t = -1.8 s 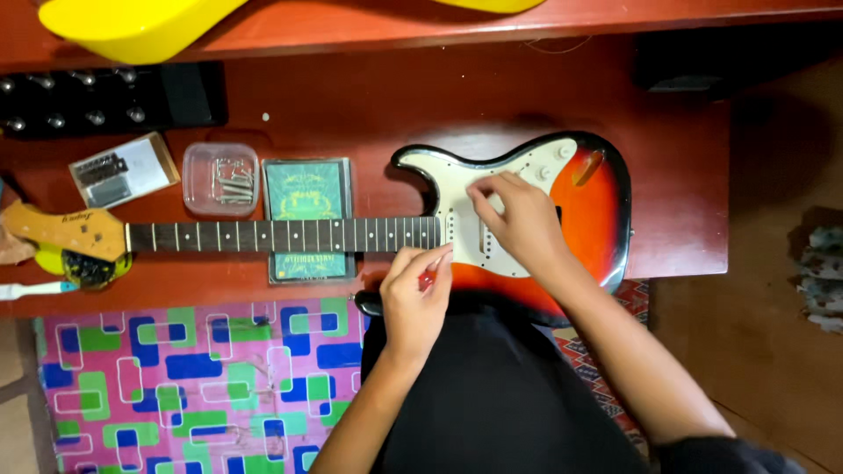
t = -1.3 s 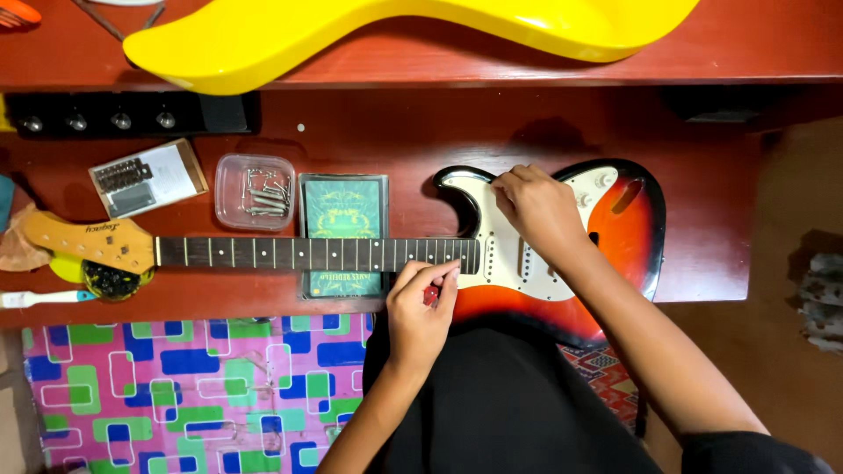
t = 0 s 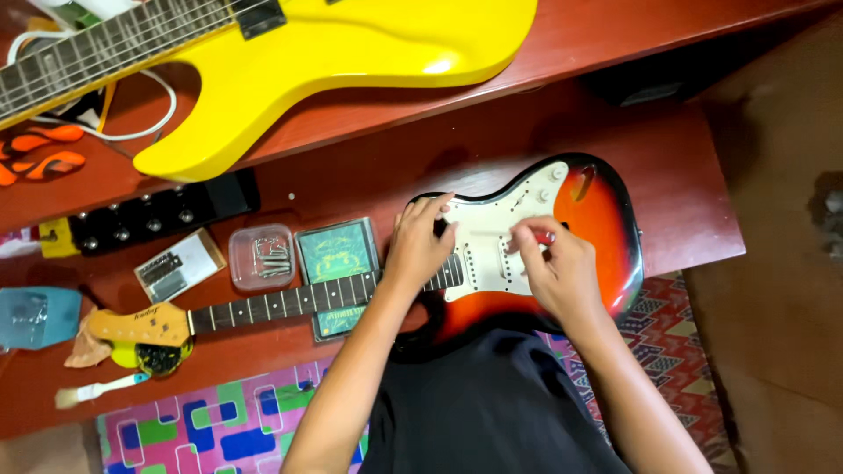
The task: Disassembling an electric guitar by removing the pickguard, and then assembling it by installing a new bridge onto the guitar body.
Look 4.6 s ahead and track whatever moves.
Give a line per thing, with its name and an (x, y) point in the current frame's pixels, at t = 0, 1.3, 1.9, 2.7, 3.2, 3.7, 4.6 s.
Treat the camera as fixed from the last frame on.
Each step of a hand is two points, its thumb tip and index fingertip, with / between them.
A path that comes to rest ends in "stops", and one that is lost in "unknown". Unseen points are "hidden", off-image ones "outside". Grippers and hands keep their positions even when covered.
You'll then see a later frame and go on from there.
red-handled screwdriver: (537, 238) (491, 209) (489, 208) (468, 195) (464, 196) (453, 197) (453, 187)
left hand: (455, 226)/(453, 197) (454, 207)/(457, 204) (453, 207)/(456, 203) (477, 199)/(478, 185) (483, 198)/(480, 165) (480, 197)/(482, 178) (471, 187)/(474, 164)
right hand: (522, 229)/(513, 233) (491, 204)/(486, 208) (489, 204)/(484, 208) (475, 197)/(480, 209) (476, 197)/(483, 197) (465, 197)/(468, 179) (470, 191)/(474, 191)

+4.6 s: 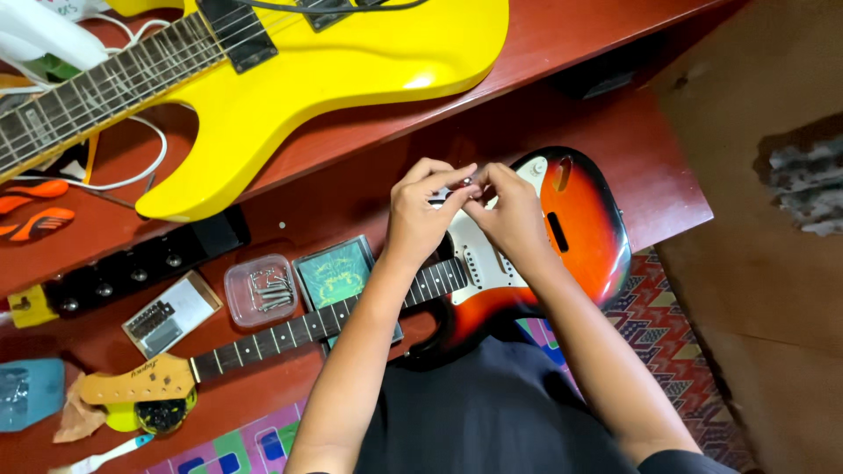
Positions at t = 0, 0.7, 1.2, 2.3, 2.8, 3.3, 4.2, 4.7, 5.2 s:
red-handled screwdriver: (456, 191) (463, 188) (416, 199) (216, 408) (277, 359) (449, 319) (457, 308) (469, 281) (551, 193)
small pickguard screw: hidden hidden hidden hidden hidden (558, 274) (513, 184) stops
left hand: (474, 188)/(475, 166) (482, 185)/(470, 164) (431, 192)/(425, 165) (227, 402)/(236, 396) (286, 352)/(299, 350) (462, 310)/(466, 315) (467, 295)/(469, 299) (478, 270)/(484, 271) (566, 193)/(560, 181)
right hand: (470, 192)/(474, 192) (477, 186)/(477, 188) (452, 211)/(451, 196) (296, 280)/(300, 288) (317, 300)/(314, 293) (565, 278)/(562, 269) (518, 186)/(521, 181) (522, 184)/(518, 181) (558, 237)/(548, 187)

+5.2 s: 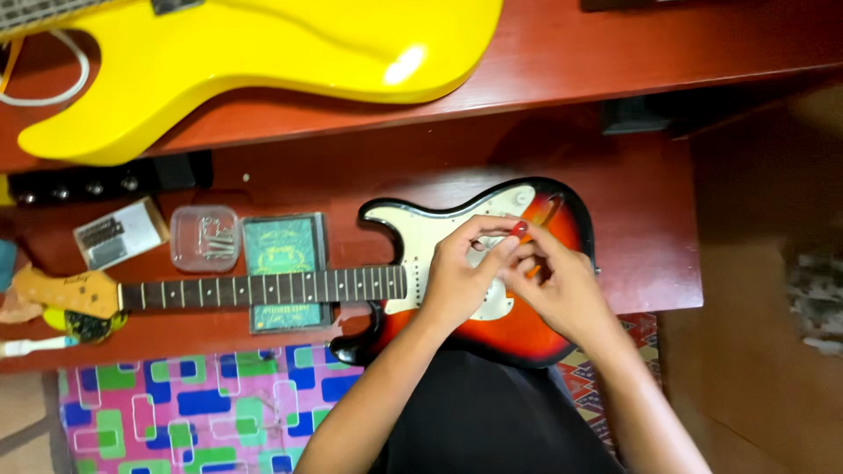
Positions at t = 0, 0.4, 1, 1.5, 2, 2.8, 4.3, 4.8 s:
red-handled screwdriver: (508, 232) (574, 223) (549, 211) (542, 212) (536, 218) (524, 204) (499, 190) (506, 194)
left hand: (518, 239)/(519, 223) (485, 199)/(498, 186) (487, 202)/(495, 199) (487, 203)/(494, 198) (487, 204)/(492, 199) (530, 216)/(534, 181) (512, 190)/(520, 174) (520, 197)/(525, 181)
right hand: (504, 279)/(512, 223) (576, 218)/(568, 213) (557, 206)/(549, 209) (543, 208)/(537, 210) (541, 216)/(535, 216) (513, 202)/(513, 199) (506, 194)/(504, 194) (506, 194)/(510, 186)

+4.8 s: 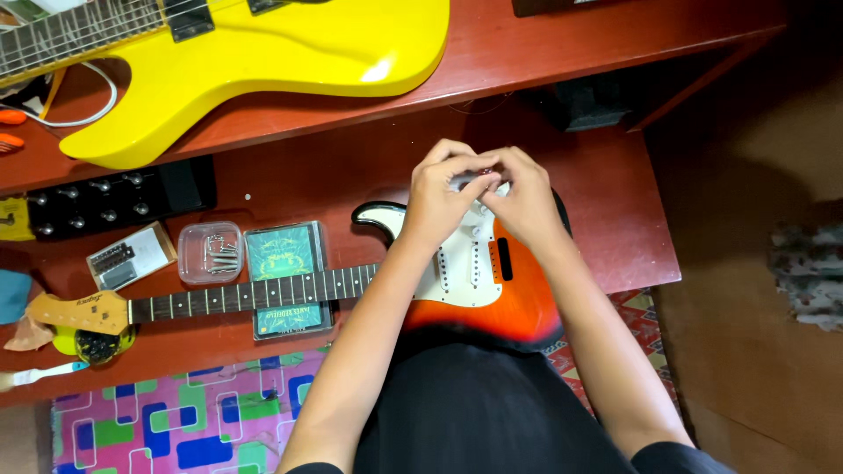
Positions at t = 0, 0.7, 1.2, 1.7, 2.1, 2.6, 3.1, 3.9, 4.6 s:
red-handled screwdriver: (482, 175) (488, 174) (278, 337) hidden hidden hidden hidden (381, 329) (399, 302)
left hand: (494, 175)/(496, 159) (499, 181)/(505, 157) (291, 324)/(300, 301) (154, 334)/(167, 314) (162, 340)/(176, 324) unknown
right hand: (483, 177)/(485, 169) (488, 182)/(495, 180) (387, 292)/(385, 287) (241, 243)/(244, 244) (230, 247)/(238, 248) (224, 248)/(232, 248) (291, 278)/(296, 278) (456, 308)/(452, 304) (455, 308)/(447, 303)

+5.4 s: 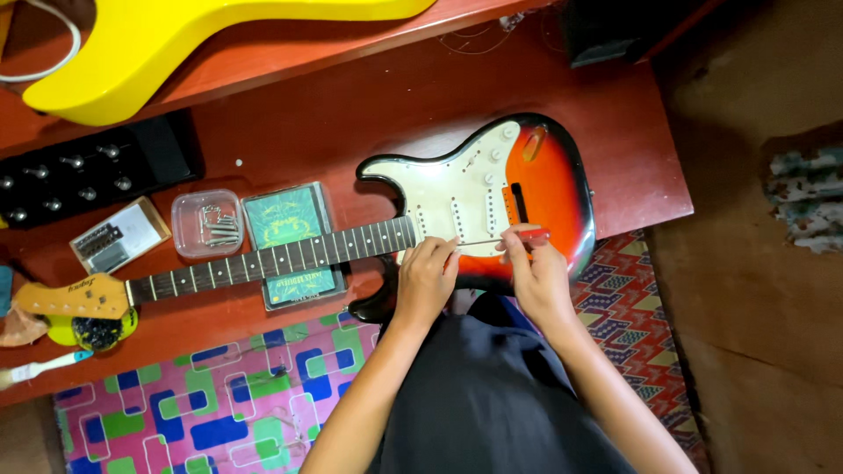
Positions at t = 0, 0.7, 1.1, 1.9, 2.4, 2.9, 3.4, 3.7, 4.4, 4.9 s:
red-handled screwdriver: (511, 238) (499, 249) (498, 250) (483, 252) (478, 246) (486, 249) (485, 242) (483, 239) (484, 241) (476, 247)
left hand: (457, 255)/(458, 245) (456, 254)/(458, 252) (456, 255)/(457, 252) (495, 260)/(495, 238) (481, 247)/(486, 234) (487, 249)/(494, 235) (486, 246)/(490, 233) (492, 246)/(492, 229) (496, 245)/(497, 232) (490, 245)/(490, 236)
right hand: (514, 237)/(505, 237) (499, 249)/(497, 251) (498, 248)/(495, 252) (481, 253)/(484, 256) (475, 251)/(474, 242) (478, 248)/(490, 246) (474, 245)/(480, 238) (478, 247)/(483, 239) (483, 243)/(479, 240) (487, 244)/(483, 242)

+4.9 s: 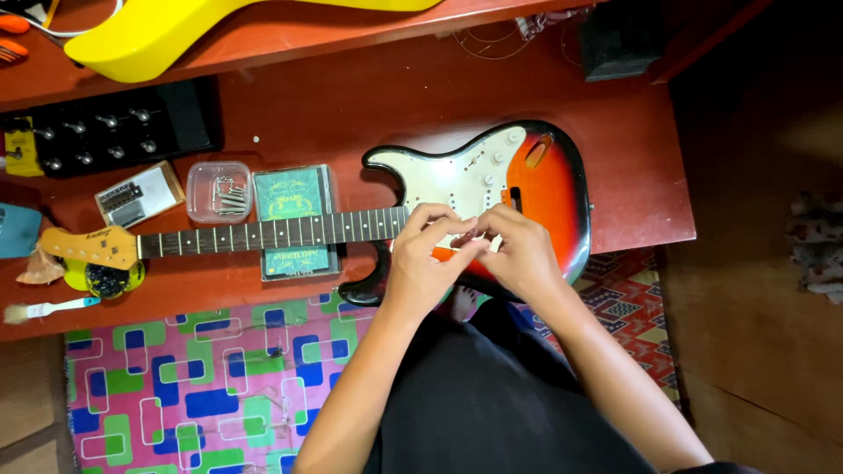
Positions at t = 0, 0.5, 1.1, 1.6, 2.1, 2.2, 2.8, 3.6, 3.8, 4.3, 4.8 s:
red-handled screwdriver: (465, 238) (466, 233) (326, 189) (280, 262) (152, 263) (152, 266) (149, 259) (135, 247) (246, 251) (503, 243) (492, 248)
small pickguard screw: hidden hidden hidden hidden hidden hidden hidden (187, 214) (302, 226) (536, 228) (535, 229)
left hand: (477, 236)/(476, 226) (471, 237)/(471, 223) (334, 193)/(343, 170) (296, 246)/(301, 247) (175, 256)/(174, 249) (172, 258)/(173, 253) (164, 252)/(165, 249) (172, 221)/(163, 206) (289, 230)/(284, 224) (536, 225)/(538, 220) (532, 228)/(540, 228)
right hand: (478, 238)/(474, 236) (470, 241)/(468, 232) (459, 295)/(459, 282) (365, 274)/(365, 265) (238, 193)/(239, 191) (249, 184)/(248, 185) (253, 201)/(258, 202) (203, 213)/(207, 217) (315, 232)/(320, 235) (544, 232)/(537, 233) (535, 235)/(525, 238)

